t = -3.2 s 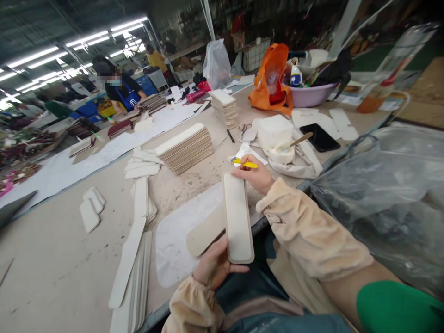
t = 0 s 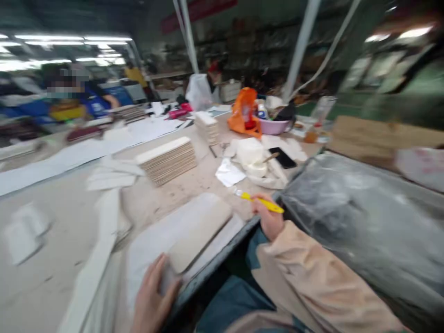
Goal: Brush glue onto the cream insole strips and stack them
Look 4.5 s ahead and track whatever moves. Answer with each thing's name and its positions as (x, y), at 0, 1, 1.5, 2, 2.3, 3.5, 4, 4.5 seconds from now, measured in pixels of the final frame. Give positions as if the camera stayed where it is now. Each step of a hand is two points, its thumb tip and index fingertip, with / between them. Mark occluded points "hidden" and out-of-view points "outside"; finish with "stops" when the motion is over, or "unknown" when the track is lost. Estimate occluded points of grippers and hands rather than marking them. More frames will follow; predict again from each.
yellow-handled glue brush: (262, 202) (241, 195) (238, 198) (236, 203) (222, 214) (220, 204) (210, 247) (197, 237)
right hand: (252, 201)/(249, 200) (235, 197)/(236, 194) (233, 200)/(234, 197) (234, 202)/(230, 201) (222, 209)/(218, 213) (215, 200)/(222, 208) (203, 247)/(209, 248) (193, 230)/(198, 239)

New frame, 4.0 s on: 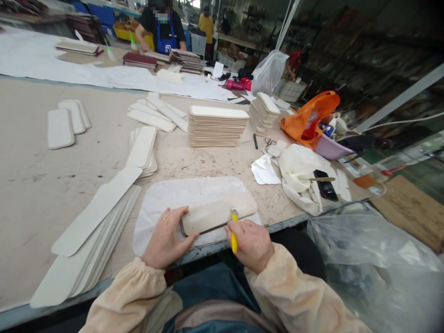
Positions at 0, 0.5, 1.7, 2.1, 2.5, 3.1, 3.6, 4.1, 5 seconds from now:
yellow-handled glue brush: (234, 231) (227, 215) (224, 207) (275, 195) (239, 233) (250, 226) (255, 215) (258, 220) (253, 211)
right hand: (228, 227)/(231, 231) (228, 206)/(225, 217) (224, 200)/(225, 213) (273, 189)/(270, 197) (236, 228)/(235, 229) (243, 223)/(239, 221) (246, 214)/(243, 214) (251, 220)/(247, 219) (246, 213)/(242, 212)

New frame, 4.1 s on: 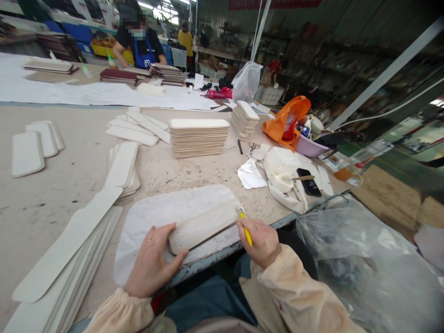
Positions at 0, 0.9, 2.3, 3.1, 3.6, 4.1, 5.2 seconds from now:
yellow-handled glue brush: (245, 228) (239, 220) (204, 239) (241, 244) (225, 248) (264, 222) (266, 217)
thin cream insole strip: (69, 241) (69, 241) (69, 241) (69, 241) (69, 241) (69, 241) (207, 245)
left hand: (183, 250)/(176, 227) (184, 250)/(176, 227) (184, 252)/(175, 226) (184, 250)/(175, 227) (182, 250)/(175, 227) (156, 249)/(148, 230) (177, 271)/(177, 274)
right hand: (237, 229)/(235, 229) (232, 223)/(229, 221) (205, 229)/(204, 238) (237, 243)/(232, 238) (222, 248)/(216, 246) (268, 217)/(264, 222) (258, 226)/(261, 216)

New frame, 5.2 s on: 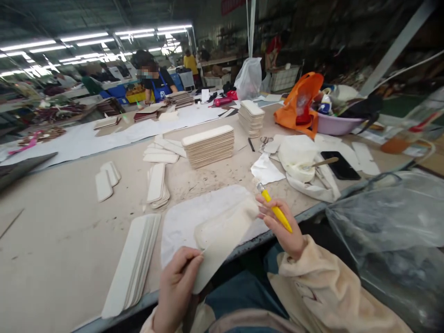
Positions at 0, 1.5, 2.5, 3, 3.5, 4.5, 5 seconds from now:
yellow-handled glue brush: (275, 208) (263, 198) (247, 213) (264, 200) (269, 195) (269, 160) (269, 159)
beige insole base strip: (220, 223) (220, 223) (220, 223) (230, 221) (231, 220) (244, 199) (246, 203)
thin cream insole strip: (225, 239) (228, 223) (224, 226) (227, 222) (227, 220) (239, 202) (239, 208)
left hand: (200, 257)/(202, 260) (204, 229)/(202, 228) (205, 228)/(202, 227) (205, 229)/(202, 226) (203, 230)/(200, 228) (240, 230)/(236, 223) (243, 237)/(240, 232)
right hand: (266, 217)/(270, 208) (254, 202)/(258, 200) (239, 219)/(242, 216) (257, 205)/(259, 203) (256, 201)/(264, 198) (256, 163)/(266, 161) (256, 162)/(264, 161)

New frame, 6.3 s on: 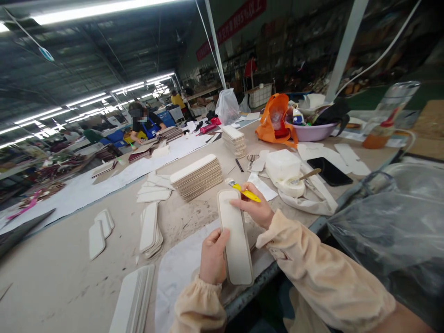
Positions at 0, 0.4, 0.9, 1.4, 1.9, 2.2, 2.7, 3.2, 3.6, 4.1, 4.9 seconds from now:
yellow-handled glue brush: (245, 192) (245, 194) (244, 194) (254, 188) (239, 168) (221, 149) (217, 151) (237, 165) (317, 214) (357, 215) hidden
beige insole base strip: (234, 238) (237, 238) (237, 238) (243, 238) (204, 198) (191, 167) (193, 167) (192, 170) hidden hidden hidden
thin cream insole strip: (234, 237) (237, 237) (237, 237) (243, 237) (202, 197) (189, 165) (192, 166) (192, 169) hidden hidden hidden
left hand: (230, 228)/(234, 229) (230, 230)/(229, 235) (229, 230)/(228, 236) (246, 261)/(247, 254) (181, 215)/(178, 215) (170, 173)/(164, 174) (173, 173)/(169, 174) (171, 197)/(169, 193) (208, 301)/(201, 271) (206, 300)/(208, 282) (203, 299)/(203, 281)
right hand: (232, 202)/(242, 194) (230, 202)/(242, 195) (231, 202)/(241, 196) (241, 191)/(251, 188) (229, 174)/(238, 170) (213, 153)/(218, 149) (212, 154)/(214, 150) (229, 167)/(233, 166) (302, 207)/(304, 208) (345, 209)/(345, 209) unknown

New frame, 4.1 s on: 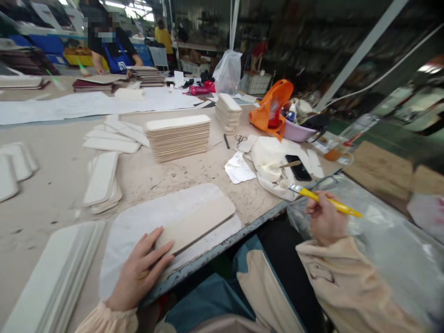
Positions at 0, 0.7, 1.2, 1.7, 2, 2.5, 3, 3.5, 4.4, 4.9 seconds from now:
yellow-handled glue brush: (325, 201) hidden hidden hidden (303, 167) (297, 166) (262, 199) (184, 234) (237, 204) (211, 222)
left hand: (168, 259)/(173, 244) (165, 258)/(169, 242) (169, 259)/(166, 239) (169, 258)/(167, 233) (170, 258)/(167, 234) (169, 257)/(166, 232) (170, 260)/(151, 224) (170, 261)/(147, 224) (170, 257)/(151, 225) (171, 260)/(152, 224)

